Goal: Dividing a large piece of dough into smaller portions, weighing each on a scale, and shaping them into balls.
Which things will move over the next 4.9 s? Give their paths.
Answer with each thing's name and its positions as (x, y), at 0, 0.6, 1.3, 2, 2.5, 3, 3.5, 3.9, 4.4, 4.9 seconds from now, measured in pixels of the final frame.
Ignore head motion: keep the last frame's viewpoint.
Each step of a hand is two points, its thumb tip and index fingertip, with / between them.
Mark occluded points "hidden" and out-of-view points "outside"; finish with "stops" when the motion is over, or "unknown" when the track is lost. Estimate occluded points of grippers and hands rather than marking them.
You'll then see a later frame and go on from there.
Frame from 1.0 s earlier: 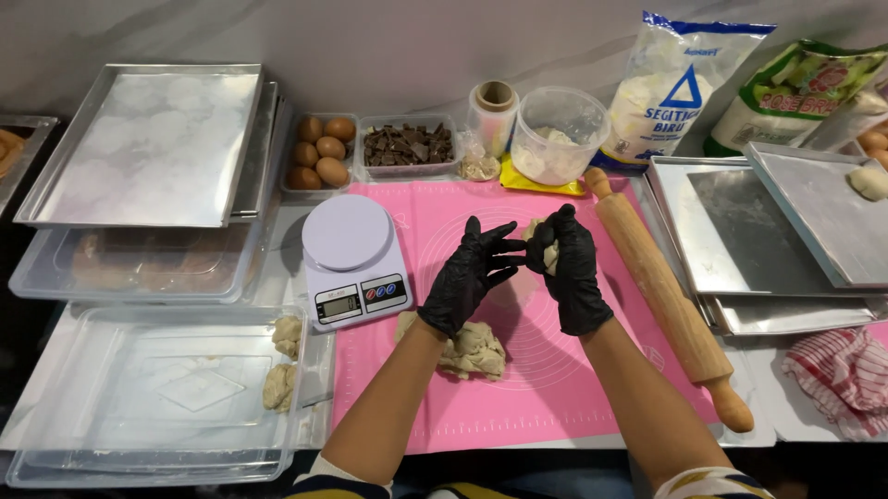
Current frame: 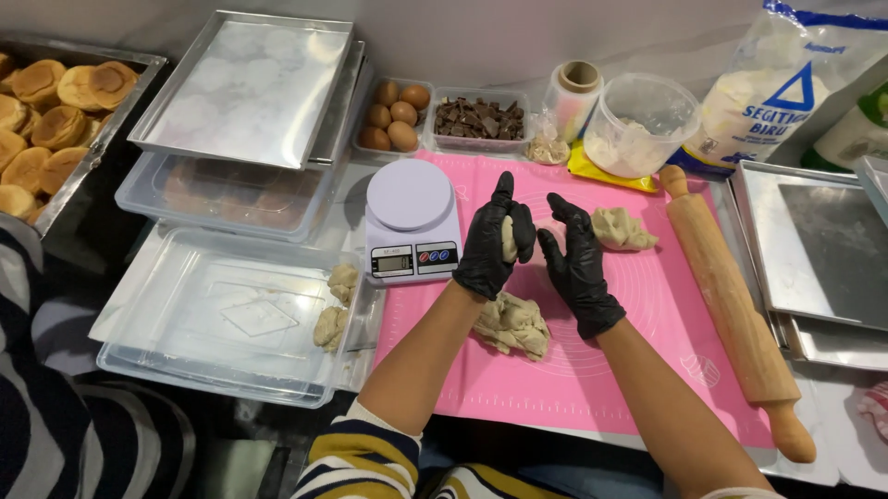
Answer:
round dough ball: (509, 238) (297, 314) (307, 363) stops
large dough lump: (509, 324) (509, 324) (509, 324) (509, 324) (515, 318) (560, 280) (562, 263) (557, 257) stops
pink dough scraper: (551, 241) (551, 241) (551, 241) (551, 241) (557, 234) (602, 221) (606, 228) (582, 226) (568, 221) (560, 217)
left hand: (516, 189)/(533, 205) (332, 316)/(308, 291) (306, 331)/(299, 328) (480, 360)/(480, 312) (516, 350)/(527, 292) (556, 307)/(558, 252) (563, 295)/(571, 236) (564, 291)/(558, 240) (566, 291)/(553, 244) (568, 291)/(552, 251)
right hand: (542, 229)/(552, 197) (521, 253)/(522, 230) (531, 254)/(526, 229) (581, 219)/(570, 209) (529, 280)/(571, 216) (589, 238)/(611, 213) (600, 261)/(623, 210) (587, 257)/(589, 218) (567, 245)/(576, 215) (572, 265)/(577, 224)

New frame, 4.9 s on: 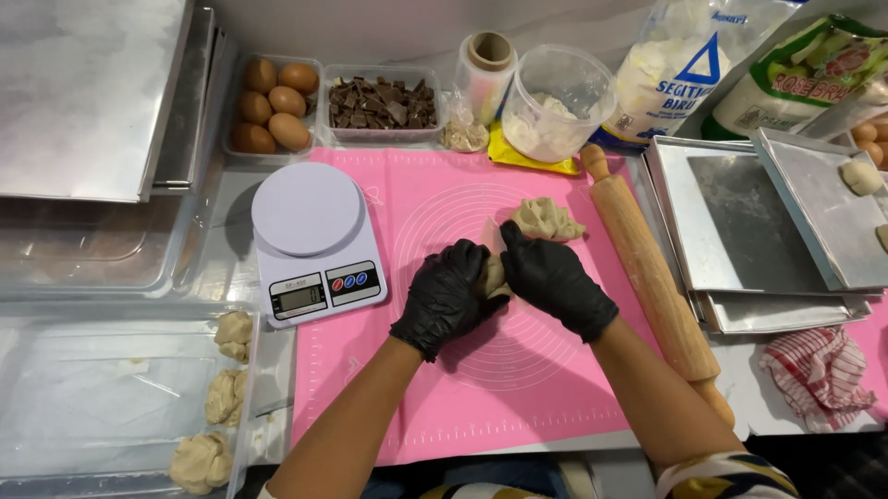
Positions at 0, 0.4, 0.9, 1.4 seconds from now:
large dough lump: (488, 274) (493, 329) (499, 354) (499, 354)
pink dough scraper: (493, 238) (499, 244) (567, 213) (565, 217)
left hand: (507, 302)/(485, 258) (511, 344)/(504, 302) (538, 300)/(516, 252) (425, 247)/(417, 223)
right hand: (507, 267)/(507, 224) (509, 243)/(524, 209) (569, 190)/(565, 171) (569, 207)/(580, 170)

